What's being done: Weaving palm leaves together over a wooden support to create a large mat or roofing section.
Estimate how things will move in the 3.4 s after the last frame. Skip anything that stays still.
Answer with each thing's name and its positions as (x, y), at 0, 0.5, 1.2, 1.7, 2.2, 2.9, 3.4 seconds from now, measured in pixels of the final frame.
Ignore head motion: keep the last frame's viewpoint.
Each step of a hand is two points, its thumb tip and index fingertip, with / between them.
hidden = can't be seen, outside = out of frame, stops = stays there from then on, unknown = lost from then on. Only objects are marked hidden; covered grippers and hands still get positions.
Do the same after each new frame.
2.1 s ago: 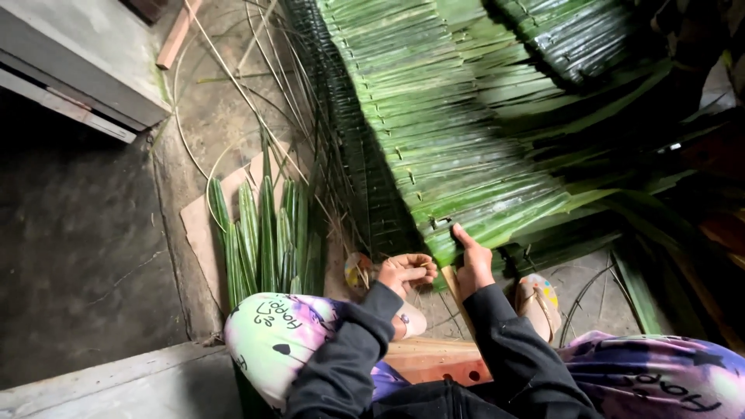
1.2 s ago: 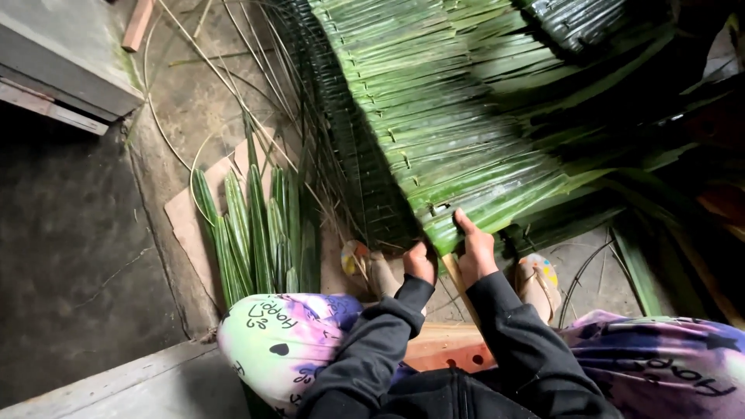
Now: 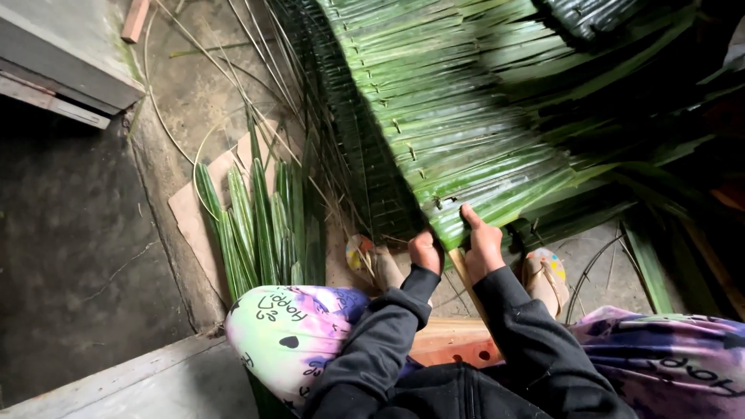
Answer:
woven palm leaf panel on a wooden stick: (426, 107) (427, 106) (418, 87) (421, 79) (427, 86) (423, 88) (429, 100)
left hand: (437, 235)/(444, 240) (436, 233)/(442, 230) (454, 215)/(449, 217) (450, 195)/(455, 203) (442, 210)/(442, 208) (450, 197)/(424, 195) (332, 239)/(331, 223)
right hand: (465, 200)/(472, 213) (464, 198)/(471, 211) (462, 197)/(469, 211) (459, 199)/(467, 213) (458, 223)/(462, 207) (469, 192)/(481, 206) (494, 187)/(496, 197)

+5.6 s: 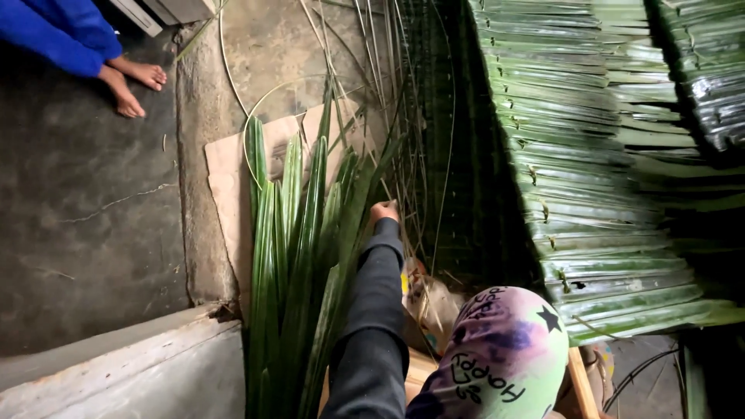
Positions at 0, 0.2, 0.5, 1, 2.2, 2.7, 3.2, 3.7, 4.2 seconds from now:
woven palm leaf panel on a wooden stick: (565, 175) (565, 175) (565, 175) (565, 175) (565, 175) (565, 175) (565, 175) (565, 175) (579, 178)
long thin pale binding strip: (352, 122) (358, 117) (380, 104) (535, 61) (554, 120) (538, 144) (522, 127) (504, 65) (442, 125)
left hand: (396, 196)/(392, 199) (394, 185)/(389, 185) (403, 141)/(400, 142) (591, 114)/(593, 111) (586, 342)/(584, 339) (588, 404)/(585, 396) (573, 383)/(567, 382) (564, 281)/(576, 257) (544, 307)/(540, 298)

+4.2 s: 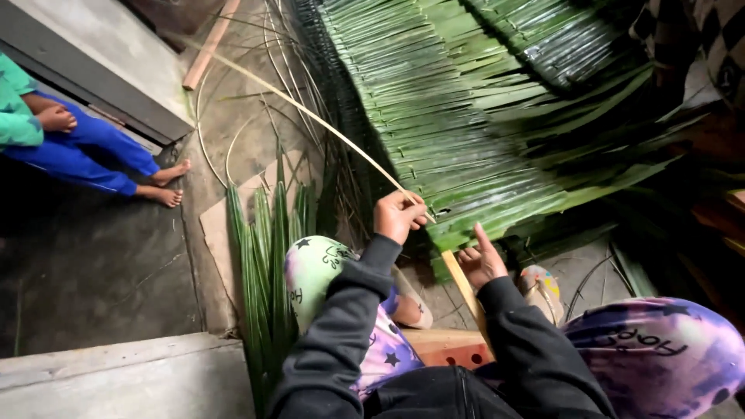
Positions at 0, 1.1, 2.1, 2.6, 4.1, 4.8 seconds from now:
long thin pale binding strip: (309, 113) (378, 105) (364, 107) (368, 128) (423, 114) (440, 118)
left hand: (423, 207)/(421, 203) (434, 214)/(431, 212) (409, 208)/(409, 208) (432, 252)/(430, 249) (419, 244)/(422, 247) (424, 242)/(426, 243)
right hand: (475, 222)/(475, 245) (460, 221)/(459, 228) (461, 216)/(458, 224) (452, 215)/(456, 225) (446, 223)/(457, 232) (458, 218)/(458, 220)

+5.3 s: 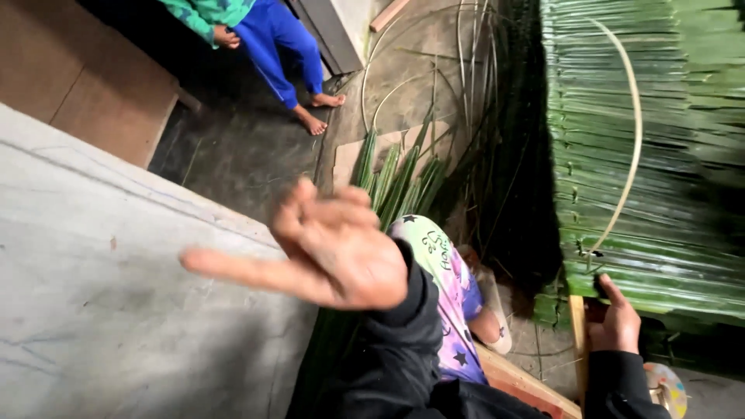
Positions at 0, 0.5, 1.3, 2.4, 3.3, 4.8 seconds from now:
woven palm leaf panel on a wooden stick: (617, 151) (618, 156) (607, 154) (651, 144) (640, 156) (624, 151)
long thin pale binding strip: (637, 151) (619, 177) (598, 172) (591, 207) (567, 219) (594, 234)
left hand: (320, 214)/(201, 249) (596, 282)/(607, 273) (603, 269)/(603, 264) (654, 200)/(648, 200) (619, 251)/(614, 240) outside
right hand: (607, 280)/(600, 280) (597, 277)/(593, 284) (595, 266)/(603, 286) (682, 283)/(650, 287) (714, 301)/(668, 279) (609, 264)/(602, 266)

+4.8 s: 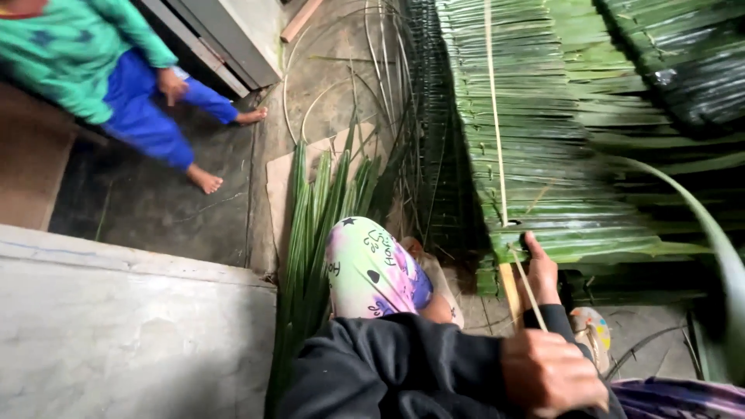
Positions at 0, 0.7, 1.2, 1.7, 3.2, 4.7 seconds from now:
woven palm leaf panel on a wooden stick: (524, 128) (508, 120) (520, 123) (524, 125) (526, 129) (516, 130)
long thin pale binding strip: (504, 215) (513, 281) (542, 312) (564, 335) (553, 350) (554, 351)
left hand: (595, 396)/(593, 392) outside/(720, 396) unknown
right hand: (530, 235)/(525, 238) (523, 225)/(521, 236) (531, 222)/(530, 235) (534, 228)/(531, 237) (524, 226)/(528, 240) (519, 224)/(524, 235)

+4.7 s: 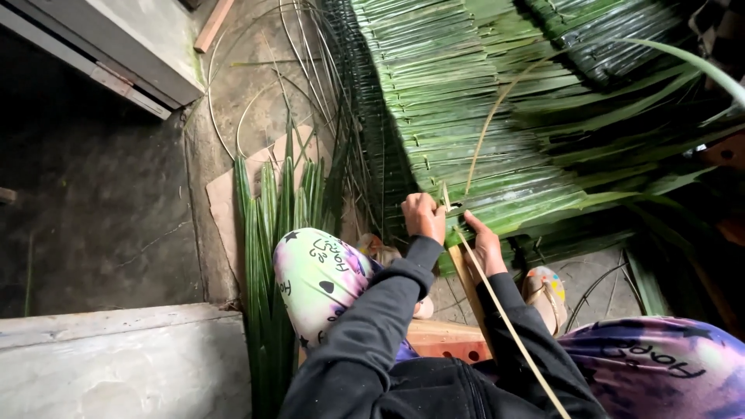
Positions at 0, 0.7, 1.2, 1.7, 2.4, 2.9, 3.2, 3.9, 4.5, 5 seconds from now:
woven palm leaf panel on a wooden stick: (445, 114) (444, 113) (446, 109) (448, 107) (448, 106) (447, 112) (452, 100) (364, 120) stops
long thin pale binding strip: (509, 326) (523, 330) (497, 342) (488, 340) (505, 327) (432, 212) stops
bunch of loose green palm leaves: (265, 239) (265, 239) (265, 239) (265, 239) (265, 239) (265, 239) (265, 239) (265, 239) (206, 259) (258, 271)
left hand: (445, 210)/(433, 210) (495, 292)/(486, 293) (533, 366)/(523, 372) (532, 378)/(518, 387) (548, 387)/(560, 373) (431, 311)/(434, 296) (274, 268)/(273, 263) (319, 309)/(314, 310) (269, 268)/(266, 265) (337, 274)/(325, 263)
right hand: (462, 207)/(469, 216) (462, 207)/(470, 217) (470, 209)/(468, 209) (471, 207)/(469, 207) (480, 209)/(464, 219) (488, 251)/(478, 249) (493, 217)/(482, 216) (477, 243)/(484, 216) (470, 238)/(469, 226) (443, 280)/(438, 267)

